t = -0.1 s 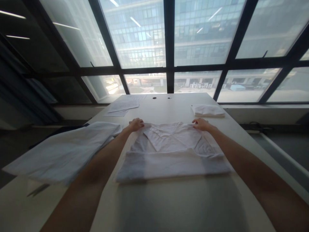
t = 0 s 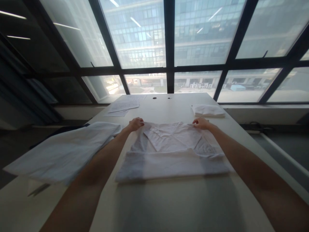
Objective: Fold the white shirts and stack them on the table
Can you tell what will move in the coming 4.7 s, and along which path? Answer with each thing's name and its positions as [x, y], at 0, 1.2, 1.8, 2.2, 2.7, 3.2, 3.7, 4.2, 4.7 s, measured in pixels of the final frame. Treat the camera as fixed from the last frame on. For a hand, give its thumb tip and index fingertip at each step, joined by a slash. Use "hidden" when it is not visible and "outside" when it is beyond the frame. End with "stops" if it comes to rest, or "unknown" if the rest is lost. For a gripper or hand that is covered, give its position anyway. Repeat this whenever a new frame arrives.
white T-shirt: [173, 150] [173, 155] [173, 156] [176, 154] [177, 154] [176, 154] [174, 152] stops
left hand: [144, 123]/[143, 124] [135, 154]/[136, 155] [137, 144]/[141, 139] [163, 146]/[163, 138] [166, 151]/[170, 150] [167, 152]/[170, 151] [167, 151]/[170, 149] [168, 150]/[170, 149] [172, 143]/[174, 144]
right hand: [195, 126]/[193, 124] [204, 140]/[201, 140] [193, 144]/[187, 141] [192, 146]/[187, 144] [193, 147]/[190, 149] [190, 149]/[190, 151] [199, 137]/[200, 132] [201, 136]/[201, 129] [209, 135]/[212, 130]

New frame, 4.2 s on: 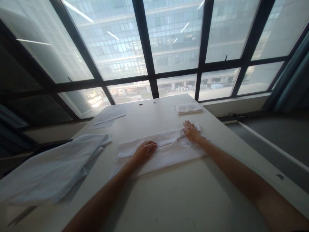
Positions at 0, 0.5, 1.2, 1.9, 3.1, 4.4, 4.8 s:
white T-shirt: [163, 150] [164, 149] [167, 150] [169, 149] [162, 151] [159, 151] [151, 152]
left hand: [156, 148]/[158, 147] [159, 141]/[162, 142] [136, 146]/[133, 141] [142, 147]/[140, 139] [176, 142]/[178, 141] [176, 145]/[180, 138] [164, 129]/[168, 129]
right hand: [184, 130]/[184, 125] [191, 128]/[194, 124] [192, 129]/[194, 125] [199, 121]/[201, 124] [199, 126]/[197, 125] [196, 127]/[192, 124] [171, 138]/[169, 133]

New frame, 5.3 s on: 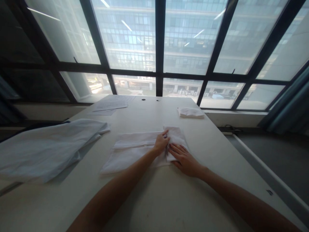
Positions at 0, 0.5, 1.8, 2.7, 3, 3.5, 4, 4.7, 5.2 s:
white T-shirt: [149, 149] [148, 149] [148, 151] [146, 151] [153, 151] [149, 151] [149, 152] [159, 150] [163, 149]
left hand: [170, 138]/[169, 130] [169, 140]/[171, 133] [181, 163]/[181, 152] [166, 147]/[165, 139] [147, 143]/[145, 136] [112, 145]/[113, 146] [122, 144]/[116, 151] [150, 142]/[151, 134] [159, 142]/[158, 133]
right hand: [173, 164]/[167, 151] [174, 136]/[173, 131] [179, 131]/[179, 127] [167, 139]/[166, 133] stops

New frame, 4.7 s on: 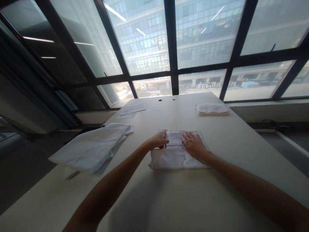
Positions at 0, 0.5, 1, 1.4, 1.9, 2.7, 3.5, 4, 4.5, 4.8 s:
left hand: [168, 143]/[169, 135] [176, 142]/[175, 133] [178, 144]/[176, 134] [175, 147]/[175, 137] [164, 163]/[163, 148] [156, 167]/[165, 157] [165, 126]/[165, 125] [165, 126]/[166, 127] [172, 138]/[173, 132] [176, 139]/[177, 132]
right hand: [183, 142]/[182, 134] [183, 141]/[182, 134] [184, 142]/[182, 134] [181, 146]/[175, 141] stops

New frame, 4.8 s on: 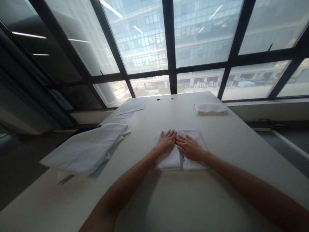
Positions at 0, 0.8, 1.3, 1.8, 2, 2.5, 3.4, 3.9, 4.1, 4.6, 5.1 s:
white T-shirt: [180, 151] [183, 150] [184, 149] [181, 149] [181, 149] [182, 150] [182, 148] [172, 147] [168, 153] stops
left hand: [174, 138]/[176, 132] [177, 140]/[178, 132] [176, 139]/[176, 132] [177, 140]/[177, 133] [179, 141]/[179, 133] [179, 140]/[181, 132] [181, 140]/[182, 132] [181, 161]/[182, 147] [167, 143]/[173, 141] [159, 145]/[159, 135] [168, 139]/[171, 133]
right hand: [178, 146]/[173, 142] [157, 181]/[156, 175] [160, 194]/[153, 185] [181, 151]/[180, 142] [181, 142]/[179, 135] [186, 140]/[181, 136] [196, 147]/[190, 138] [179, 142]/[174, 135] [165, 144]/[161, 139] [170, 148]/[168, 139] [155, 168]/[155, 156]

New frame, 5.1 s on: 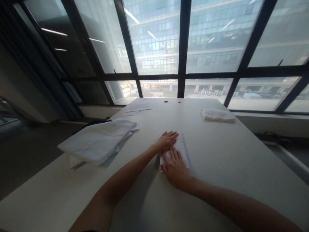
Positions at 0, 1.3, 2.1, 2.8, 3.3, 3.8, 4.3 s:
white T-shirt: [174, 153] [186, 142] [186, 141] [189, 141] [188, 141] [190, 140] [209, 127]
left hand: [175, 139]/[179, 134] [182, 154]/[184, 142] [180, 153]/[190, 151] [177, 146]/[179, 138] [177, 148]/[182, 146] [189, 160]/[197, 160] [181, 147]/[187, 146]
right hand: [163, 164]/[163, 153] [195, 146]/[194, 138] [191, 153]/[187, 144] [210, 140]/[206, 135] [190, 154]/[187, 155] [196, 146]/[199, 144] [215, 130]/[219, 128]

